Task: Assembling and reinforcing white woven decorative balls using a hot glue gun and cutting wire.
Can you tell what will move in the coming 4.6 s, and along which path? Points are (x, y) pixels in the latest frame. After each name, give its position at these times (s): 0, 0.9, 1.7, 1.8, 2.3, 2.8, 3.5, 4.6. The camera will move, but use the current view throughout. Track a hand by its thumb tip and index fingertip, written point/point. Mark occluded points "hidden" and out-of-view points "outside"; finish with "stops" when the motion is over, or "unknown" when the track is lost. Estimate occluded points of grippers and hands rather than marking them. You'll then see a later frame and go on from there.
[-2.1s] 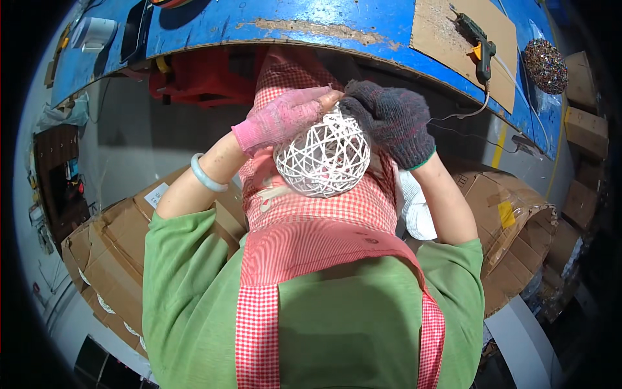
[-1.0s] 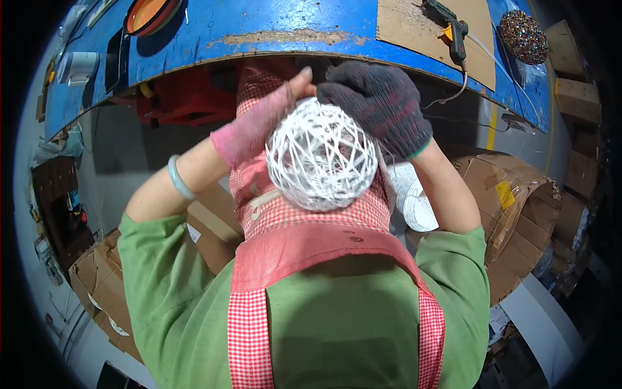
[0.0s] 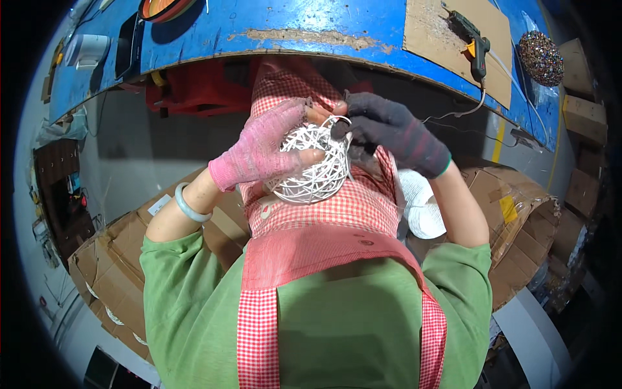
white cord: (348, 156) (344, 179) (358, 183) (356, 175) (336, 129) (343, 164) (375, 173) (355, 153)
left hand: (319, 157)/(324, 123) (327, 165)/(329, 122) (327, 165)/(331, 123) (328, 163)/(330, 121) (322, 160)/(336, 129) (309, 148)/(317, 129) (314, 172)/(324, 153) (295, 152)/(301, 134)
right hand: (356, 125)/(340, 109) (334, 140)/(323, 118) (342, 136)/(346, 144) (339, 136)/(340, 139) (345, 165)/(334, 144) (337, 180)/(342, 163) (338, 209)/(330, 199) (374, 161)/(360, 150)

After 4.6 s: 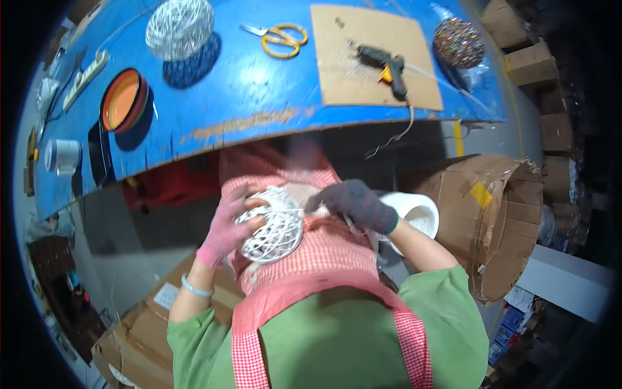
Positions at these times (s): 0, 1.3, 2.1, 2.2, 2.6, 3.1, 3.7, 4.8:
white woven ball: (269, 225) (251, 226) (245, 229) (247, 230) (220, 202) (212, 96) (205, 84) (207, 83)
yellow-handled scissors: (275, 38) (317, 230) (269, 113) (265, 91) (259, 81) stops
hot glue gun: (386, 67) (386, 67) (386, 67) (386, 67) (371, 50) (384, 60) (345, 78) (279, 98)
white cord: (309, 210) (320, 170) stops
left hand: (261, 223)/(263, 206) (246, 221)/(243, 203) (225, 222)/(220, 193) (225, 228)/(227, 194) (161, 206)/(184, 185) (203, 85)/(191, 54) (200, 59)/(188, 47) (182, 54)/(193, 45)
right hand: (328, 211)/(314, 205) (329, 239)/(330, 214) (281, 118)/(294, 94) (274, 94)/(286, 72) (358, 48)/(369, 35) (384, 67)/(402, 73) (343, 112)/(337, 102) (281, 127)/(283, 111)

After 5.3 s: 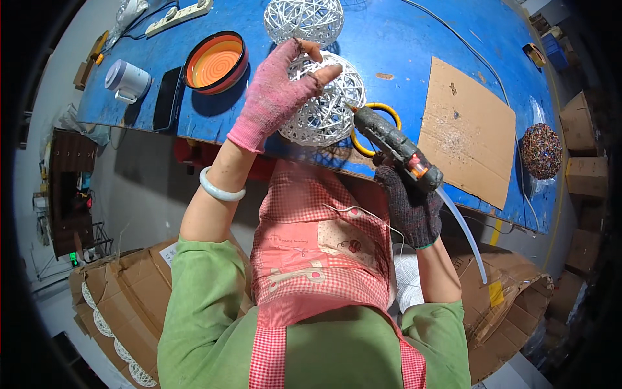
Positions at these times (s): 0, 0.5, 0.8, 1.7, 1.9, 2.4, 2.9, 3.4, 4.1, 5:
white woven ball: (319, 98) (315, 96) (315, 97) (304, 104) (303, 104) (309, 113) (332, 96) (338, 110) (339, 110) (347, 114)
hot glue gun: (397, 146) (383, 135) (378, 134) (402, 144) (413, 139) (421, 130) (428, 145) (421, 158) (415, 171) (403, 175)
left hand: (338, 70)/(317, 62) (325, 64)/(306, 55) (324, 65)/(305, 57) (270, 64)/(286, 58) (269, 69)/(274, 58) (294, 82)/(295, 78) (319, 41)/(317, 45) (326, 52)/(322, 54) (320, 50)/(315, 56) (322, 56)/(317, 63)
right hand: (380, 173)/(384, 159) (368, 161)/(375, 148) (366, 158)/(373, 148) (388, 167)/(386, 152) (403, 159)/(395, 149) (421, 148)/(401, 139) (400, 188)/(408, 157) (401, 186)/(406, 179) (394, 208)/(403, 184) (398, 196)/(397, 187)

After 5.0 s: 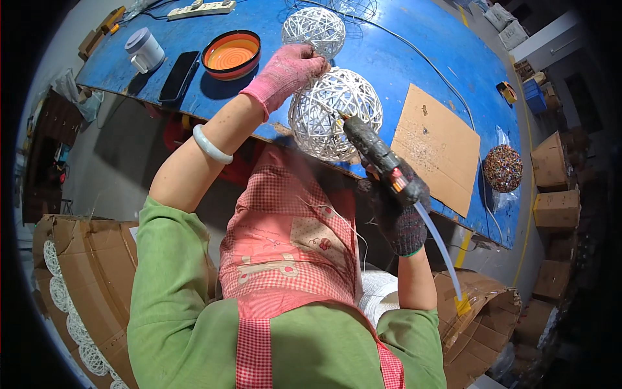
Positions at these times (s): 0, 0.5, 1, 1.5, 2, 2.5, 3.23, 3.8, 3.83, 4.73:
white woven ball: (335, 114) (340, 111) (341, 112) (345, 116) (351, 113) (351, 110) (345, 113) (337, 107) (337, 107) (322, 104)
hot glue gun: (379, 158) (392, 163) (382, 168) (383, 171) (382, 172) (397, 183) (391, 179) (395, 181) (395, 181) (395, 176)
left hand: (325, 64)/(320, 69) (319, 57)/(322, 67) (318, 60)/(321, 68) (325, 66)/(321, 75) (325, 65)/(325, 73) (323, 64)/(322, 76) (311, 72)/(317, 84) (299, 67)/(306, 79) (299, 66)/(307, 79) (288, 69)/(298, 77)
right hand: (373, 179)/(373, 171) (380, 188)/(381, 175) (369, 194)/(374, 186) (369, 194)/(374, 188) (368, 196)/(372, 188) (377, 209)/(384, 189) (367, 204)/(378, 186) (373, 203)/(385, 192) (372, 203)/(384, 192) (369, 197)/(383, 183)

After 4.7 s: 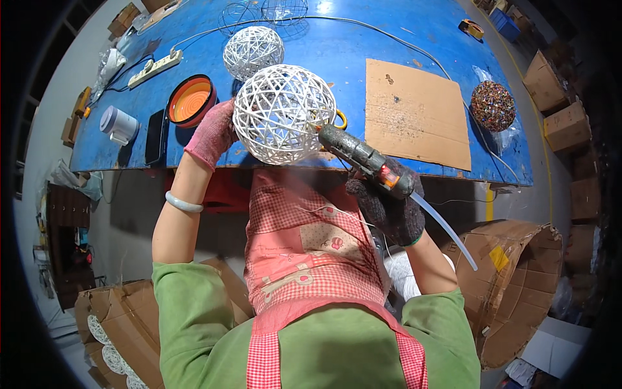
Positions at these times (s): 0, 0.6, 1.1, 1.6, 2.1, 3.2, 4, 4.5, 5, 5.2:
white woven ball: (285, 115) (271, 109) (269, 104) (278, 104) (289, 93) (275, 102) (277, 103) (274, 103) (271, 103) (268, 104)
hot glue gun: (364, 159) (365, 160) (359, 165) (353, 159) (364, 155) (360, 129) (356, 133) (346, 144) (342, 148) (340, 150)
left hand: (240, 97)/(253, 99) (233, 104)/(248, 103) (232, 105)/(246, 102) (239, 106)/(253, 102) (268, 131)/(267, 108) (251, 150)/(256, 153) (249, 153)/(257, 156) (257, 151)/(267, 158) (257, 153)/(263, 156) (256, 154)/(261, 154)
right hand: (346, 189)/(356, 170) (351, 188)/(358, 176) (341, 196)/(351, 178) (341, 188)/(349, 173) (345, 189)/(352, 173) (346, 156)/(347, 147) (345, 161)/(348, 153) (337, 177)/(342, 164) (338, 175)/(338, 163) (330, 181)/(337, 165)

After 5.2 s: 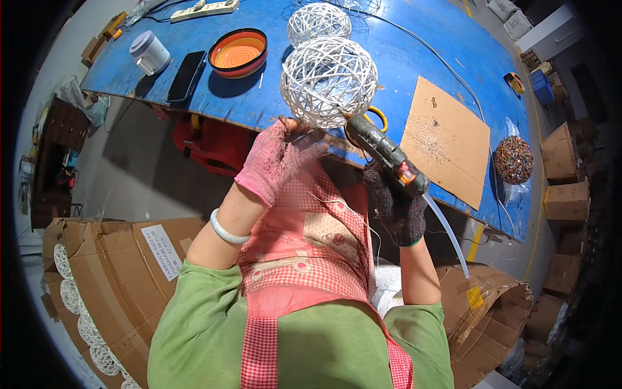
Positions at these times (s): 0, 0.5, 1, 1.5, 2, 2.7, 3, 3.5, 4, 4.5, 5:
white woven ball: (328, 83) (334, 83) (333, 84) (326, 75) (299, 63) (297, 63) (283, 67) (281, 73) (309, 56) (286, 98) (300, 127)
hot glue gun: (384, 153) (371, 144) (367, 144) (412, 156) (394, 148) (378, 143) (377, 161) (372, 143) (445, 160) (400, 145) (396, 139)
left hand: (298, 127)/(302, 128) (296, 118)/(314, 121) (303, 126)/(312, 120) (278, 112)/(288, 118) (270, 105)/(292, 100) (269, 103)/(300, 99) (267, 106)/(291, 102) (260, 108)/(297, 99) (253, 66)/(266, 60) (275, 75)/(284, 53) (264, 132)/(271, 126)
right hand: (365, 178)/(376, 165) (358, 170)/(362, 157) (354, 167)/(362, 155) (398, 179)/(396, 159) (370, 171)/(382, 151) (360, 165)/(378, 155) (354, 185)/(374, 170) (353, 166)/(372, 158) (442, 180)/(439, 160) (407, 161)/(393, 143) (380, 174)/(381, 152)

